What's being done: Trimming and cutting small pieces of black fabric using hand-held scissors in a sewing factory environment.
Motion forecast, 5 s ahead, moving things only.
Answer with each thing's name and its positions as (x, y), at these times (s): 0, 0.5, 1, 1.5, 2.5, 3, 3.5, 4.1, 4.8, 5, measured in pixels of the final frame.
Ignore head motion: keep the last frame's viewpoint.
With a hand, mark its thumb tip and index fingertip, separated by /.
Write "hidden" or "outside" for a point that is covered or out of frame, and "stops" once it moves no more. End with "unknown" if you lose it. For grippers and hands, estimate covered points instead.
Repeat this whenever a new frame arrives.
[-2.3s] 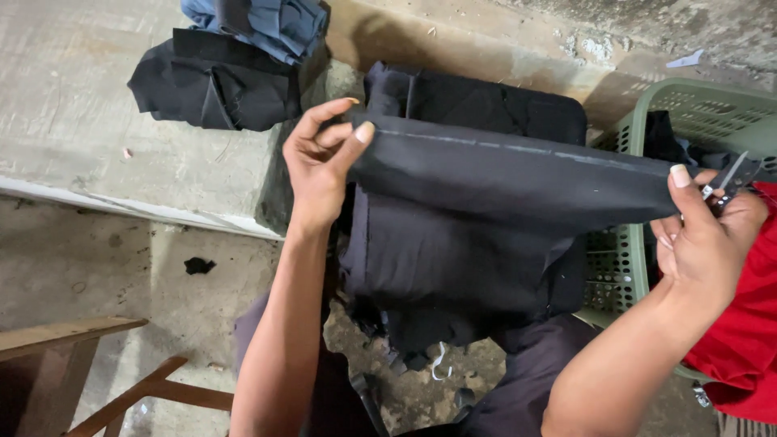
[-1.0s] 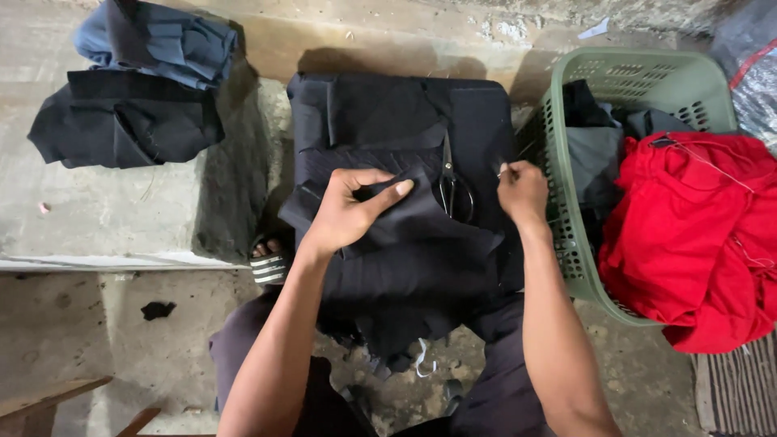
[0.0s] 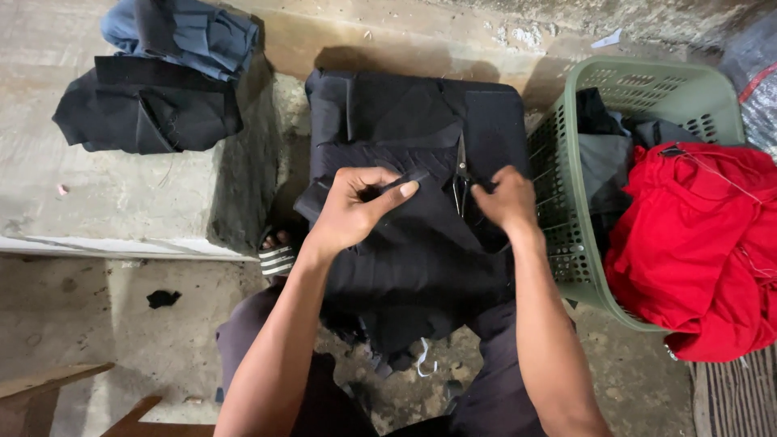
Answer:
black fabric piece: (407, 237) (415, 258) (454, 253) (461, 209) (478, 200) (476, 211) (475, 194) (507, 205) (498, 187) (495, 186)
small thread snips: (505, 182) (500, 185) (559, 183) (574, 218) (560, 236) (589, 227) (614, 207) (652, 206) (629, 189) (631, 230)
left hand: (409, 190)/(411, 197) (442, 226)/(443, 228) (491, 231)/(484, 235) (503, 218)/(495, 228) (520, 217)/(515, 230) (521, 213)/(502, 232) (515, 190)/(513, 192) (558, 180)/(502, 177) (551, 185)/(554, 184) (550, 185)/(553, 182)
right hand: (476, 187)/(494, 184) (497, 195)/(507, 195) (547, 205)/(561, 159) (518, 219)/(517, 226) (577, 234)/(550, 213) (540, 228)/(538, 213) (563, 195)/(568, 204) (593, 201)/(589, 212) (631, 194)/(617, 154) (632, 240)/(588, 277)

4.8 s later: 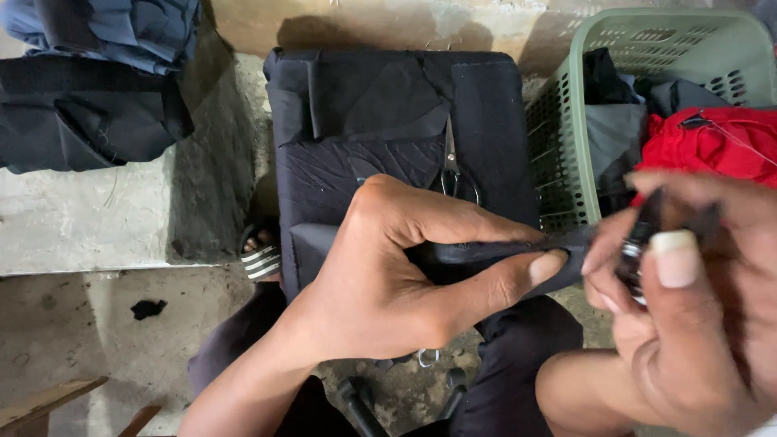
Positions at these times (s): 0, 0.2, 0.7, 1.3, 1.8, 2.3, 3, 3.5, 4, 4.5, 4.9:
black fabric piece: (474, 259) (470, 257) (472, 264) (468, 268) (470, 267) (469, 261) (467, 266) (474, 281) (466, 282) stops
small thread snips: (662, 237) (659, 275) (591, 309) (587, 296) (584, 293) (680, 262) (640, 244) (580, 301) (563, 299) stops
left hand: (550, 265)/(556, 254) (549, 265)/(553, 254) (545, 275)/(560, 251) (537, 272)/(559, 258) (536, 275)/(557, 260) (544, 280)/(552, 263) (552, 300)/(551, 290) (543, 318)/(543, 315) (537, 319)/(518, 334) stops
right hand: (665, 250)/(643, 180) (660, 293)/(600, 330) (626, 288)/(593, 337) (598, 287)/(585, 347) (596, 285)/(587, 351) (662, 273)/(616, 257) (591, 235)/(588, 270) (604, 298)/(555, 266) (583, 290)/(540, 274) (577, 290)/(544, 291) (575, 288)/(545, 293)

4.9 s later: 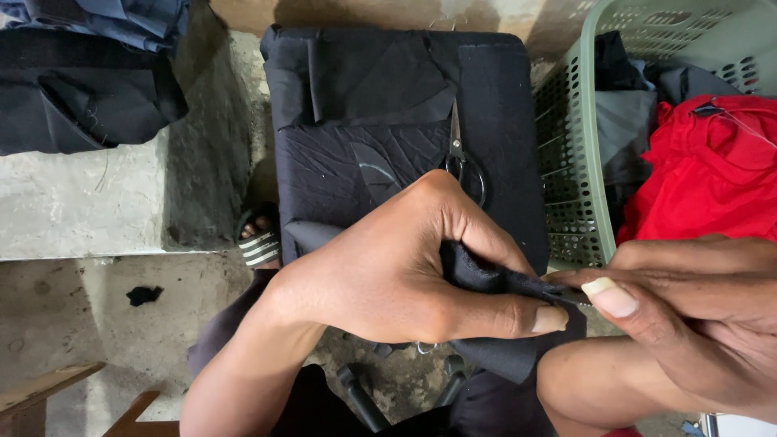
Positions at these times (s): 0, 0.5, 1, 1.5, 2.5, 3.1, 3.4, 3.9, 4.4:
black fabric piece: (483, 279) (483, 279) (484, 276) (484, 275) (487, 269) (475, 250) (488, 224) (491, 252) (490, 269)
small thread snips: (575, 297) (571, 296) (577, 298) (572, 295) (588, 284) (629, 263) (681, 221) (671, 233) (674, 251)
left hand: (560, 321)/(544, 332) (560, 320)/(544, 332) (562, 323)/(540, 329) (559, 317)/(553, 321) (554, 314)/(548, 318) (545, 281)/(534, 288) (543, 249)/(505, 234) (589, 276)/(469, 254) (574, 302)/(433, 264)
right hand: (595, 284)/(559, 287) (594, 284)/(629, 335) (595, 289)/(553, 261) (590, 285)/(617, 328) (616, 282)/(566, 258) (544, 251)/(553, 253) (586, 211)/(594, 225) (572, 228)/(577, 244) (591, 250)/(586, 244)

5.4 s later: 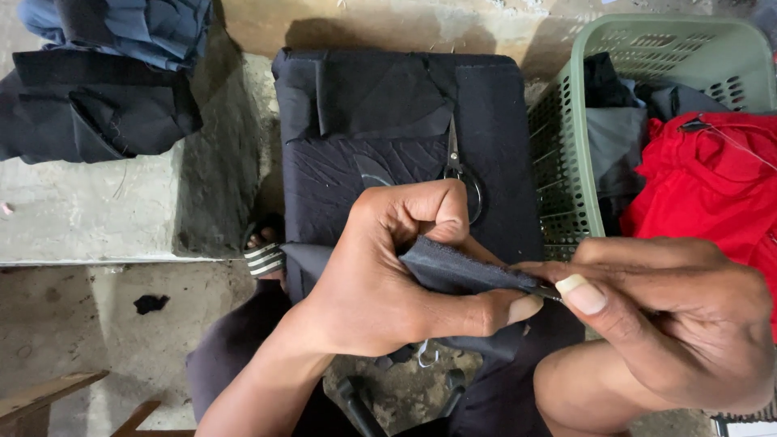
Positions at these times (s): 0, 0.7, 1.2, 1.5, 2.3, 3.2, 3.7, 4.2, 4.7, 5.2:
black fabric piece: (461, 272) (457, 270) (455, 268) (454, 268) (451, 267) stops
small thread snips: (550, 293) (544, 288) (542, 287) (540, 285) (540, 284) (532, 280) (533, 282) (524, 277) stops
right hand: (571, 291)/(550, 286) (561, 284)/(536, 273) (562, 281)/(529, 249) (558, 277)/(530, 252) (558, 274)/(532, 258) (550, 278)/(533, 259) (552, 276)/(531, 263) (541, 278)/(518, 254) (542, 270)/(535, 256) (537, 267)/(526, 268)

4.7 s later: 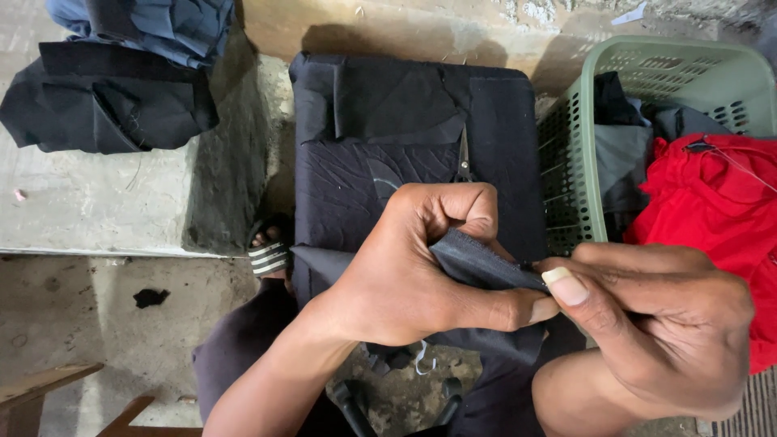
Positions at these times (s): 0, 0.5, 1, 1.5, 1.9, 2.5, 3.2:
right hand: (560, 277)/(552, 264) (556, 274)/(543, 274) (548, 273)/(546, 291) (552, 275)/(536, 269) (547, 273)/(537, 268) (546, 274)/(532, 268) (546, 270)/(581, 319)

